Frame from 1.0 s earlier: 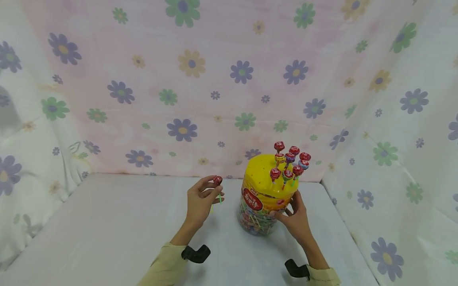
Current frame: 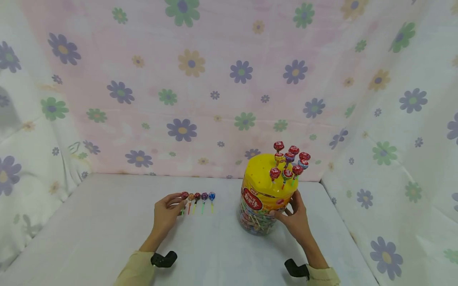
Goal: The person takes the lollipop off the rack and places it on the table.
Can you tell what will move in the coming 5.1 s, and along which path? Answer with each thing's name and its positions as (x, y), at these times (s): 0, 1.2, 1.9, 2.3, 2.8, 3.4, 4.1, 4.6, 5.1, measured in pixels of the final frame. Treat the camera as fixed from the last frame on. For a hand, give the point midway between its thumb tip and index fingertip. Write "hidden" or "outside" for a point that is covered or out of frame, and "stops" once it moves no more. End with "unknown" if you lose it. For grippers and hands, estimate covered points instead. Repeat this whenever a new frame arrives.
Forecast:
pink-red lollipop with yellow stick: (274, 173) (274, 173) (274, 173) (274, 173) (274, 173) (276, 173) (276, 174) (256, 166) (228, 176)
left hand: (180, 197) (178, 198) (197, 188) (224, 183) (259, 182) (270, 178) (271, 174) (252, 167) (225, 177)

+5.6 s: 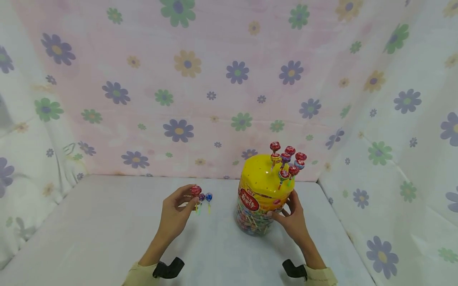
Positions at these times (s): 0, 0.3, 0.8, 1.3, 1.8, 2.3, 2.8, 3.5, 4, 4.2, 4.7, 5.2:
pink-red lollipop with yellow stick: (195, 191) (181, 197) (172, 199) stops
yellow-orange lollipop: (276, 158) (276, 158) (276, 158) (276, 158) (276, 158) (276, 158) (276, 158) (276, 158) (276, 158) (276, 158) (275, 156) (263, 164)
left hand: (193, 192) (178, 198) (167, 202) (168, 199) (168, 200) (167, 200) (194, 191) (249, 176) (267, 166) (270, 163) (272, 157) (260, 165)

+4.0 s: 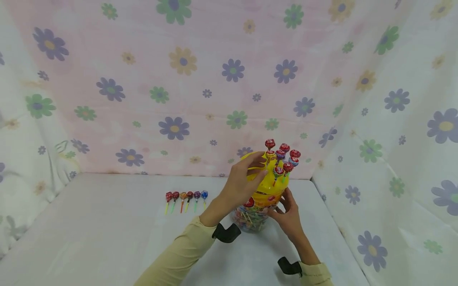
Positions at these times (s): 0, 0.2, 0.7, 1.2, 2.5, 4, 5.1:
yellow-orange lollipop: (270, 156) (270, 156) (270, 154) (259, 161) (185, 210) (161, 196) (159, 198)
left hand: (262, 163) (265, 161) (267, 154) (255, 163) (182, 211) (157, 197) (189, 190)

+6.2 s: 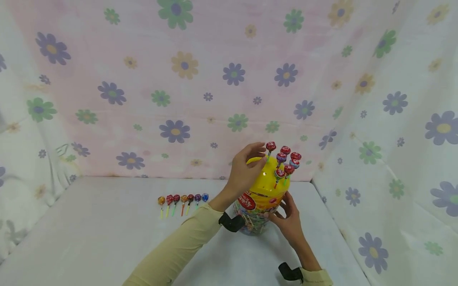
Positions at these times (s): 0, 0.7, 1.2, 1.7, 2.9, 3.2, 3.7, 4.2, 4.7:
red lollipop with green stick: (270, 147) (271, 147) (261, 149) (241, 165) (161, 206) (159, 205) (154, 200) stops
left hand: (261, 152) (268, 147) (256, 150) (237, 167) (157, 207) (155, 205) (149, 202) (150, 202) (152, 200)

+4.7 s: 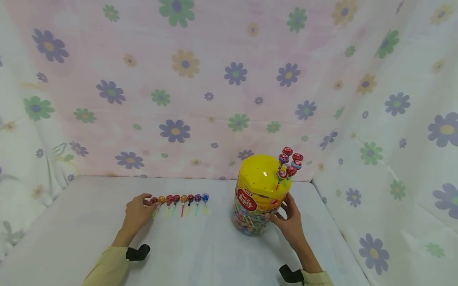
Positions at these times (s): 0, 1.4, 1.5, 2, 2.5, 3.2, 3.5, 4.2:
green lollipop with red stick: (281, 175) (281, 175) (281, 175) (282, 175) (265, 166) (200, 190) (179, 200) (148, 209)
left hand: (152, 200) (278, 178) (278, 177) (279, 176) (263, 168) (197, 191) (174, 200) (144, 209)

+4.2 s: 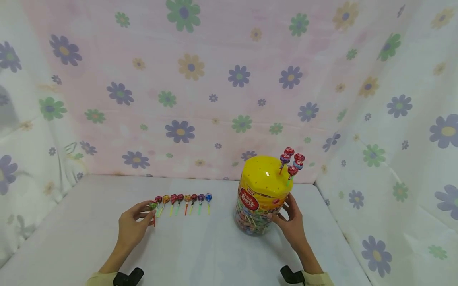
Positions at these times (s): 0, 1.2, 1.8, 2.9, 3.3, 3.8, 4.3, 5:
left hand: (149, 206) (145, 202) (144, 201) (221, 175) (244, 172) (266, 166) (278, 164) (282, 158)

